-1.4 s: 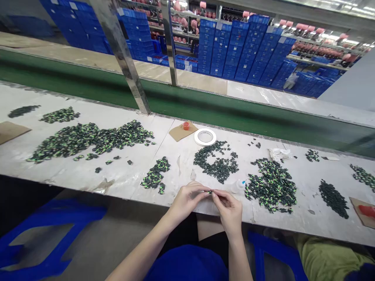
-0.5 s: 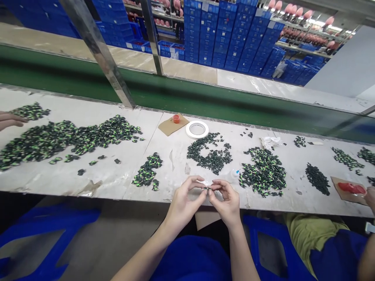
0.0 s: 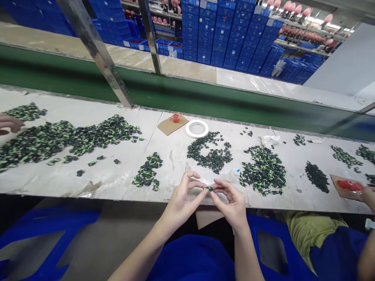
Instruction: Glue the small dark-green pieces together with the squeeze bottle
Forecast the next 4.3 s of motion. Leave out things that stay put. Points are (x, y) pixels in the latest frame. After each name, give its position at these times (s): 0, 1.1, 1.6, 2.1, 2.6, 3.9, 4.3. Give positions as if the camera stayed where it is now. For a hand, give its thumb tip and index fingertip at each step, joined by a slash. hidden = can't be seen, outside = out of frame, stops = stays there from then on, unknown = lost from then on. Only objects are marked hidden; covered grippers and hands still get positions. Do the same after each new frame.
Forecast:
small squeeze bottle with blue tip: (234, 175) (235, 173) (246, 180) (248, 185) (232, 183) (222, 179) (225, 180)
small dark piece with bright green marking: hidden hidden (195, 166) (207, 177) (204, 180) (204, 176) (204, 176)
left hand: (206, 189)/(199, 180) (158, 152)/(164, 152) (193, 168)/(195, 167) (203, 179)/(209, 178) (202, 180)/(203, 181) (202, 177)/(203, 175) (202, 176)/(202, 175)
right hand: (211, 193)/(212, 182) (228, 178)/(233, 170) (239, 183)/(245, 180) (246, 182)/(244, 181) (233, 179)/(230, 186) (222, 176)/(221, 186) (225, 176)/(224, 185)

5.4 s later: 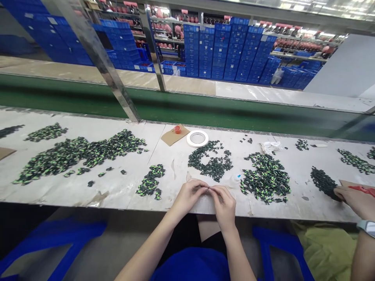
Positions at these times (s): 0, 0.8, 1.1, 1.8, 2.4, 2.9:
small dark piece with bright green marking: (209, 188) (206, 187) (208, 188) (209, 190) (209, 193) (209, 197)
left hand: (205, 187)/(209, 189) (203, 188)/(206, 187) (206, 188)/(208, 187) (205, 193)/(209, 190) (204, 191)/(210, 191) (209, 200)/(209, 199)
right hand: (212, 190)/(207, 190) (207, 187)/(206, 187) (211, 188)/(209, 189) (212, 195)/(212, 186) (210, 195)/(213, 185) (209, 200)/(210, 191)

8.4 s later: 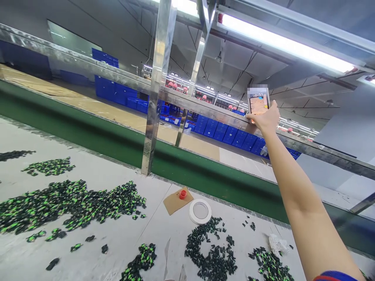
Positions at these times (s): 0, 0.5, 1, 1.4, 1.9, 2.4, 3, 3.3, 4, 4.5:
smartphone: (258, 104) (252, 106) (252, 116) (253, 131) hidden hidden hidden hidden hidden hidden
right hand: (245, 115)/(270, 100) (243, 115)/(264, 103) (252, 101)/(263, 111) outside outside outside outside outside outside outside

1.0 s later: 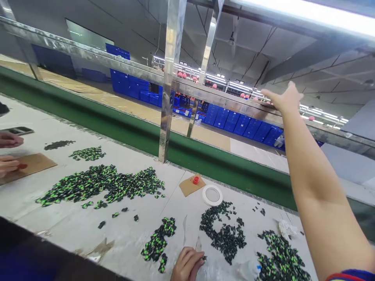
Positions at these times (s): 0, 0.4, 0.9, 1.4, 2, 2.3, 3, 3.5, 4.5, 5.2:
small squeeze bottle with blue tip: (249, 270) (249, 270) (249, 270) (249, 270) (250, 275) outside outside outside outside (243, 271)
smartphone: (269, 102) (269, 117) hidden hidden hidden hidden hidden hidden hidden hidden
small dark piece with bright green marking: hidden (220, 266) outside hidden hidden hidden hidden hidden hidden hidden
small dark piece with bright green marking: hidden hidden hidden hidden hidden (187, 252) (205, 272) stops
right hand: (269, 85)/(281, 96) (239, 272)/(234, 258) outside outside (239, 269)/(243, 265) outside (234, 279)/outside (230, 277)/outside (232, 276)/outside (236, 269)/(253, 264)

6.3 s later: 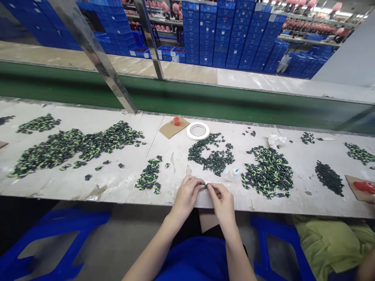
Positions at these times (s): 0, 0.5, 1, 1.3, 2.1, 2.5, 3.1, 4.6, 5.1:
small squeeze bottle with blue tip: (233, 174) (233, 174) (233, 174) (233, 174) (233, 174) (233, 174) (233, 174) (222, 185) (223, 185)
small dark piece with bright green marking: (206, 186) (208, 190) (208, 192) (210, 196) (210, 198) (209, 196) hidden hidden hidden
left hand: (200, 183)/(205, 185) (206, 190)/(206, 188) (204, 194)/(207, 192) (205, 197)/(208, 196) (205, 199)/(208, 197) (205, 197)/(206, 192) (168, 164)/(170, 165) (199, 183)/(199, 180) (199, 183)/(199, 180)
right hand: (209, 185)/(205, 187) (211, 190)/(207, 192) (211, 195)/(208, 198) (213, 199)/(209, 199) (212, 202)/(214, 192) (211, 198)/(212, 192) (246, 175)/(254, 169) (222, 182)/(226, 190) (222, 181)/(228, 191)

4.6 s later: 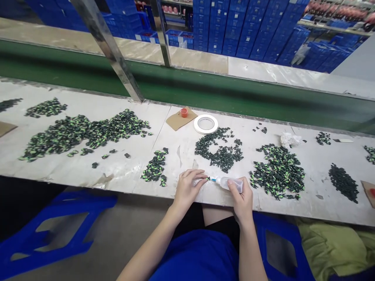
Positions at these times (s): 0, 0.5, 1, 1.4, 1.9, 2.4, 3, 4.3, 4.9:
small squeeze bottle with blue tip: (230, 183) (231, 184) (232, 184) (244, 181) (241, 177) stops
small dark piece with bright green marking: (209, 179) (209, 179) (209, 179) (208, 179) (208, 179) (207, 179) (213, 184) (229, 195) hidden
tiny plain dark-green piece: hidden hidden hidden hidden hidden (218, 181) (214, 183) (231, 196) hidden
left hand: (205, 179)/(206, 176) (206, 179)/(206, 176) (205, 179)/(206, 176) (197, 161)/(198, 160) (195, 158)/(198, 158) (207, 180)/(210, 177) (207, 183)/(213, 184) (212, 192)/(212, 184) (164, 149)/(169, 150)
right hand: (230, 180)/(234, 188) (231, 180)/(236, 189) (233, 179)/(238, 191) (234, 179)/(248, 176) (228, 188)/(237, 187) (219, 184)/(215, 181) (215, 186)/(212, 184) (233, 198)/(234, 193) (234, 179)/(241, 173)

